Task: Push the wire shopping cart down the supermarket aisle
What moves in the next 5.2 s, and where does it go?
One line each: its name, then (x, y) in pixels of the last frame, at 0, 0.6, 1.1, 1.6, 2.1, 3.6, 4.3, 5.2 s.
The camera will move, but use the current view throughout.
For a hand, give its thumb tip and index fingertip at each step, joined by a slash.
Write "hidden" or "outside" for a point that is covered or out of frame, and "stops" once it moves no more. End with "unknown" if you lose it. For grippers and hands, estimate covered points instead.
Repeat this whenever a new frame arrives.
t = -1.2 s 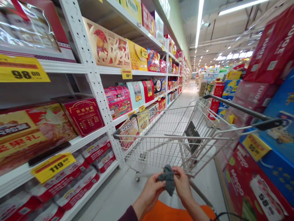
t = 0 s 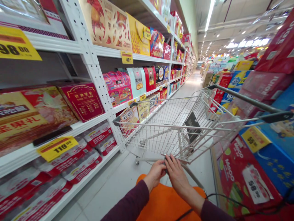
wire shopping cart: (175, 130) (175, 129) (176, 128) (177, 130) (175, 130) (170, 135) (169, 132) (169, 130)
dark gray cleaning cloth: (166, 168) (177, 135) (189, 136) (188, 136) (183, 141) (167, 137) (156, 132) (150, 134)
left hand: (168, 168)/(167, 163) (159, 163)/(158, 159) (166, 158)/(168, 143) (164, 157)/(165, 143) (162, 158)/(162, 144) (153, 156)/(151, 142) (144, 158)/(143, 144) (141, 156)/(140, 143)
right hand: (172, 170)/(163, 161) (181, 144)/(172, 142) (195, 143)/(186, 140) (192, 143)/(184, 140) (188, 149)/(180, 146) (170, 146)/(164, 144) (159, 140)/(153, 139) (152, 142)/(147, 141)

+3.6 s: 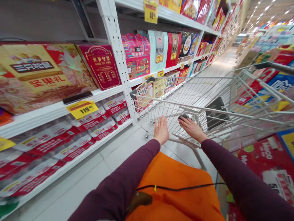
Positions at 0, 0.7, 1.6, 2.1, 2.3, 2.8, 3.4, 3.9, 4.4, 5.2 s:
wire shopping cart: (191, 115) (189, 113) (189, 110) (188, 109) (187, 109) (187, 108) (185, 108) (184, 108) (181, 109) (186, 111)
dark gray cleaning cloth: (184, 118) (173, 110) (165, 111) (156, 103) (156, 106) (152, 109) (146, 105) (136, 101) (142, 109) (163, 116)
left hand: (166, 132)/(166, 119) (157, 132)/(157, 119) (154, 130)/(153, 118) (151, 130)/(151, 118) (150, 130)/(149, 118) (148, 129)/(148, 118) (143, 128)/(142, 117) (139, 127)/(138, 116) (139, 126)/(137, 116) (150, 134)/(149, 121)
right hand: (185, 127)/(179, 124) (175, 119)/(168, 117) (166, 119)/(160, 118) (157, 112)/(151, 110) (156, 114)/(151, 112) (152, 115)/(148, 114) (147, 113)/(142, 112) (137, 108)/(133, 107) (143, 116)/(139, 115) (164, 122)/(159, 118)

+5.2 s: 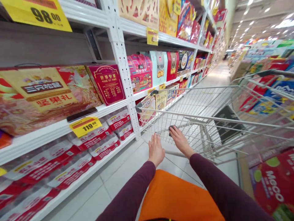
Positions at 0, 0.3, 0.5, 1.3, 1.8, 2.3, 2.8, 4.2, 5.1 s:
wire shopping cart: (198, 123) (202, 123) (201, 123) (204, 123) (209, 124) (207, 124) (210, 124) (206, 120) (205, 120)
dark gray cleaning cloth: (173, 130) (186, 122) (183, 126) (204, 130) (232, 126) (222, 142) (244, 130) (261, 114) (247, 116)
left hand: (161, 151)/(158, 136) (172, 151)/(169, 136) (174, 151)/(172, 135) (186, 154)/(184, 137) (191, 155)/(190, 137) (195, 157)/(194, 140) (196, 156)/(195, 139) (186, 125)/(183, 111) (186, 127)/(189, 115)
right hand: (175, 136)/(169, 132) (187, 129)/(182, 123) (184, 134)/(179, 128) (206, 138)/(199, 131) (231, 137)/(224, 126) (224, 151)/(214, 142) (241, 141)/(236, 130) (259, 124)/(253, 110) (251, 124)/(241, 113)

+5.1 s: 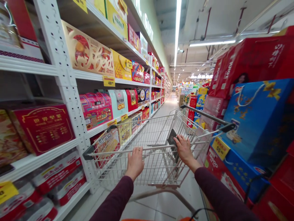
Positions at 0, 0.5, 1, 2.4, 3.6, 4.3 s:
wire shopping cart: (154, 150) (152, 155) (149, 155) (151, 150) (148, 147) (149, 146)
dark gray cleaning cloth: (177, 141) (181, 141) (170, 143) (147, 150) (152, 148) (157, 150)
left hand: (140, 161)/(142, 148) (142, 167)/(144, 153) (139, 173)/(141, 154) (134, 179)/(130, 159) (128, 190)/(125, 169) (137, 191)/(135, 169)
right hand: (180, 145)/(174, 139) (183, 144)/(177, 139) (170, 148)/(168, 142) (152, 159)/(146, 149) (156, 160)/(151, 150) (163, 161)/(153, 153)

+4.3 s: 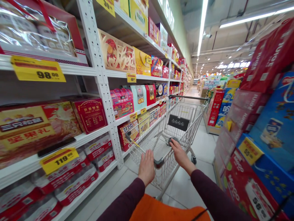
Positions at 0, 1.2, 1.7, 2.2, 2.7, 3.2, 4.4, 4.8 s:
wire shopping cart: (165, 136) (165, 136) (169, 134) stops
dark gray cleaning cloth: (173, 141) (173, 154) (189, 150) (191, 148) (186, 147) (175, 145) (162, 145) (155, 141)
left hand: (154, 170)/(153, 153) (158, 163)/(158, 147) (166, 162)/(167, 147) (165, 159)/(167, 144) (157, 157)/(159, 143) (151, 155)/(152, 142) (161, 149)/(161, 140) (153, 143)/(158, 138)
right hand: (178, 152)/(169, 143) (176, 165)/(172, 156) (196, 161)/(189, 152) (196, 158)/(190, 149) (187, 161)/(185, 150) (176, 160)/(173, 148) (168, 161)/(163, 147) (174, 161)/(170, 148)

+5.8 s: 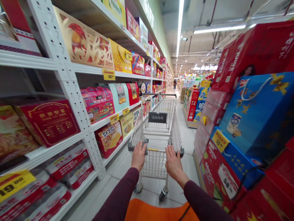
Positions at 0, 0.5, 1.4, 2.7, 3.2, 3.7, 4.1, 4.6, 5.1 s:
dark gray cleaning cloth: (143, 147) (151, 149) (142, 147) (157, 149) (136, 146) (139, 146) (139, 147) (143, 147) (153, 147)
left hand: (141, 152)/(146, 145) (148, 154)/(153, 145) (139, 152)/(145, 145) (155, 155)/(163, 148) (134, 150)/(139, 143) (136, 150)/(142, 143) (136, 153)/(141, 145) (140, 152)/(147, 145) (151, 152)/(156, 145)
right hand: (168, 162)/(166, 149) (172, 164)/(170, 150) (176, 166)/(174, 150) (171, 166)/(169, 150) (165, 166)/(163, 151) (166, 166)/(165, 151) (169, 166)/(167, 151) (173, 165)/(171, 150) (178, 163)/(175, 149)

